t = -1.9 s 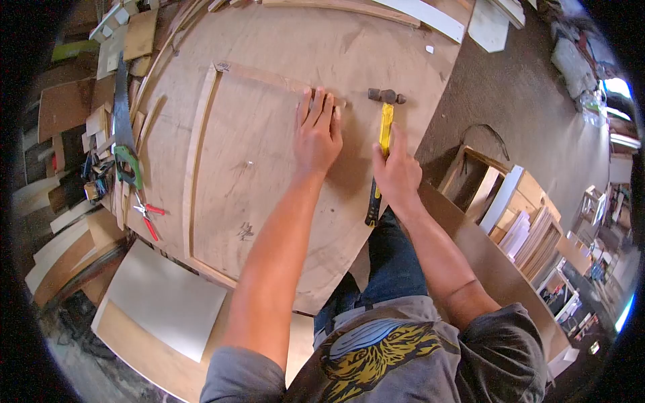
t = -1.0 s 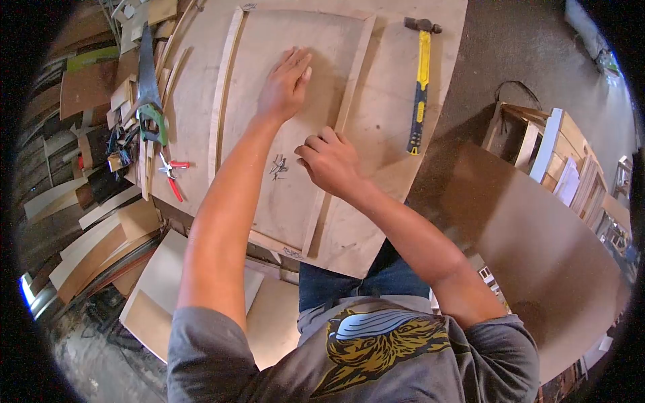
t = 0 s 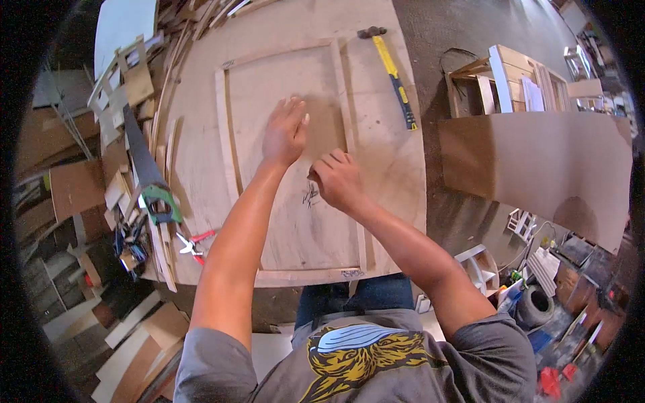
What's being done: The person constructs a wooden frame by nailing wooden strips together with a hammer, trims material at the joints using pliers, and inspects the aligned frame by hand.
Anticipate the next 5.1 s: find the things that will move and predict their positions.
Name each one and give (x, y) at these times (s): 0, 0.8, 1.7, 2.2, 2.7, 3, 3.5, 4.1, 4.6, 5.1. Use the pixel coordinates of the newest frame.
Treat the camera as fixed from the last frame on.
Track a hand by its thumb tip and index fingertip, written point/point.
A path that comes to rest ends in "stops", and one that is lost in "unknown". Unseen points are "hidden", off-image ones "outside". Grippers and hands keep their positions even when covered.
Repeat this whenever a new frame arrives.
small metal nail: (309, 177) (349, 53) (340, 45) stops
left hand: (304, 118)/(303, 103) (335, 62)/(331, 39) stops
right hand: (313, 178)/(317, 174) (354, 54)/(359, 56) (343, 46)/(349, 45) (340, 47)/(348, 46) (338, 48)/(348, 46) (341, 47)/(348, 46) (343, 45)/(350, 42) (345, 43)/(349, 43) (343, 47)/(348, 44) (340, 48)/(346, 42)

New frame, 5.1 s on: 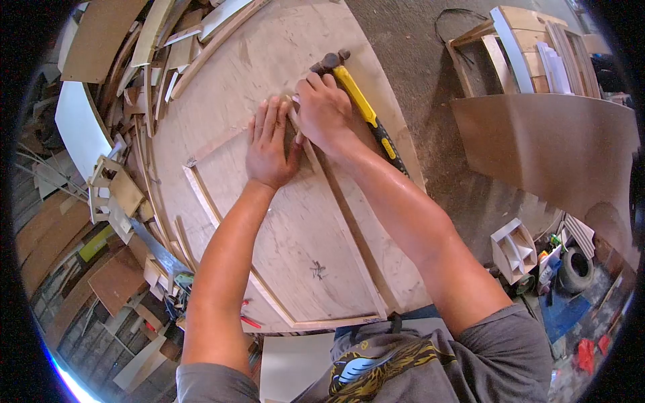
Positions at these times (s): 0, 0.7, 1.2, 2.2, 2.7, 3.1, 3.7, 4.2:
hammer with yellow and black handle: (368, 113) (365, 119) (340, 162) (325, 156) (325, 154) (327, 155) (359, 142) (393, 158)
right hand: (297, 107)/(302, 95) (368, 150)/(382, 135) (327, 196)/(345, 169) (312, 194)/(333, 167) (315, 191)/(335, 164) (320, 191)/(339, 163) (351, 179)/(367, 154) (392, 200)/(407, 192)

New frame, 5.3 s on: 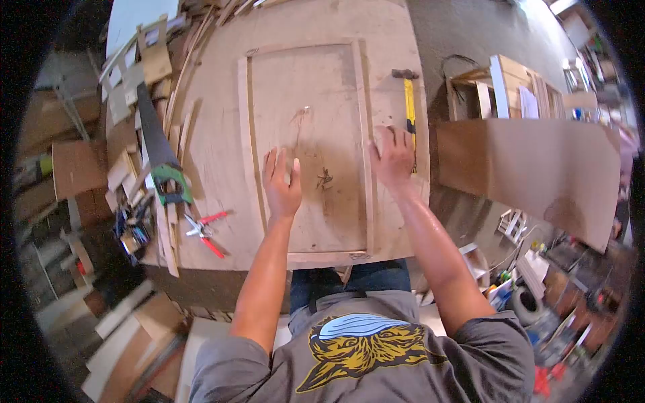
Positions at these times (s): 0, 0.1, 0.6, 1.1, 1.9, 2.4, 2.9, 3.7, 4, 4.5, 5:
left hand: (296, 165)/(284, 151) (297, 172)/(284, 160) (295, 249)/(278, 251) (280, 254)/(266, 264) (284, 252)/(270, 264) (283, 252)/(269, 265) (279, 246)/(266, 253) (313, 200)/(301, 199) (312, 200)/(301, 199) (285, 255)/(274, 260) (280, 260)/(270, 265)
right hand: (372, 144)/(382, 128) (356, 148)/(361, 132) (307, 211)/(297, 205) (266, 249)/(253, 252) (266, 250)/(261, 253) (267, 249)/(262, 252) (270, 240)/(261, 244) (319, 174)/(313, 175) (319, 178)/(316, 176) (318, 178)/(314, 175) (308, 184)/(307, 180)

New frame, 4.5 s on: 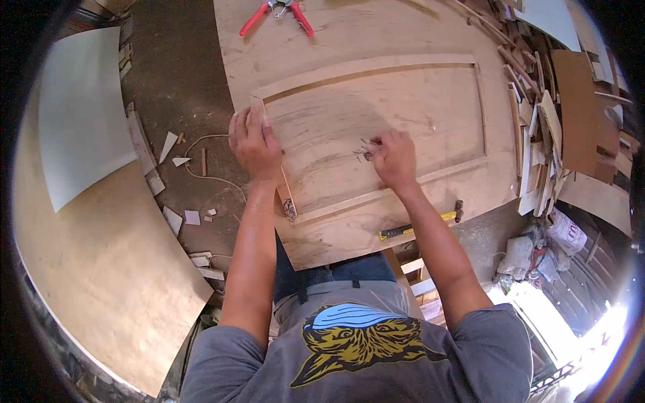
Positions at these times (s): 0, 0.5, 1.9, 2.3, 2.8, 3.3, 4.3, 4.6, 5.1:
small metal nail: (370, 144) (367, 141) (254, 89) stops
left hand: (270, 123)/(261, 108) (259, 116)/(248, 102) (256, 102)/(245, 92) (258, 104)/(246, 92) (287, 121)/(277, 100) (284, 121)/(274, 100) (283, 120)/(275, 103) stops
right hand: (372, 148)/(375, 144) (367, 139)/(370, 138) (258, 83)/(265, 80) (261, 85)/(267, 82) (260, 82)/(260, 78) stops

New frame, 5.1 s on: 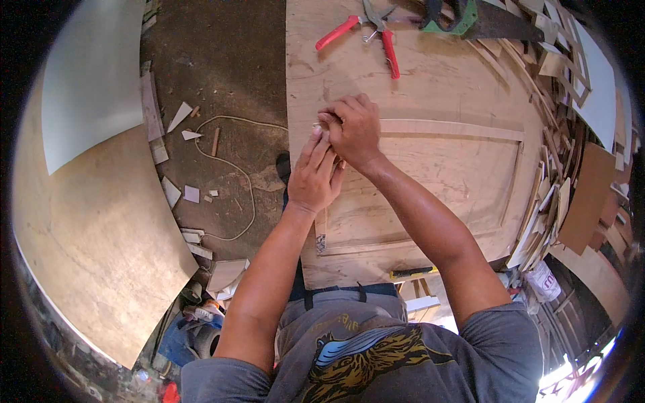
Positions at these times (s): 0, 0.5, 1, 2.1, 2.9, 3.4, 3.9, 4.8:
hammer with yellow and black handle: (430, 270) (430, 270) (430, 270) (430, 270) (430, 270) (436, 270) (468, 243) (388, 109)
red-handled pliers: (369, 29) (369, 29) (369, 29) (431, 9) (463, 23) stops
right hand: (326, 116)/(326, 114) (325, 116)/(325, 114) (325, 117)/(324, 114) (444, 39)/(454, 44) (465, 195)/(478, 193) (440, 264)/(441, 273) (459, 239)/(463, 233) (387, 118)/(384, 98)

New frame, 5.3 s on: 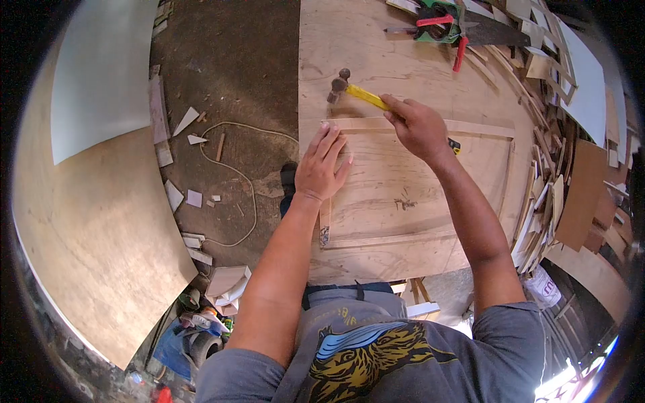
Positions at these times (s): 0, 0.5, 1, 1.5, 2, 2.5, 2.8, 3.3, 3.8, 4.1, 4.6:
hammer with yellow and black handle: (389, 106) (386, 107) (386, 103) (387, 103) (408, 111) (406, 119) (407, 119) (403, 116) (388, 106) stops
left hand: (348, 159)/(344, 138) (348, 159)/(344, 139) (348, 158)/(344, 138) (348, 158)/(344, 138) (347, 158)/(344, 139) (351, 159)/(345, 129) (362, 161)/(356, 130) (369, 153)/(369, 123) (369, 150)/(368, 123) (367, 150)/(369, 124) (366, 155)/(369, 123)
right hand: (388, 116)/(383, 98) (386, 114)/(380, 96) (389, 109)/(382, 92) (388, 110)/(382, 94) (402, 116)/(409, 109) (401, 123)/(408, 117) (400, 123)/(406, 117) (399, 122)/(406, 117) (390, 115)/(383, 97) (385, 115)/(377, 97) (387, 114)/(378, 96)

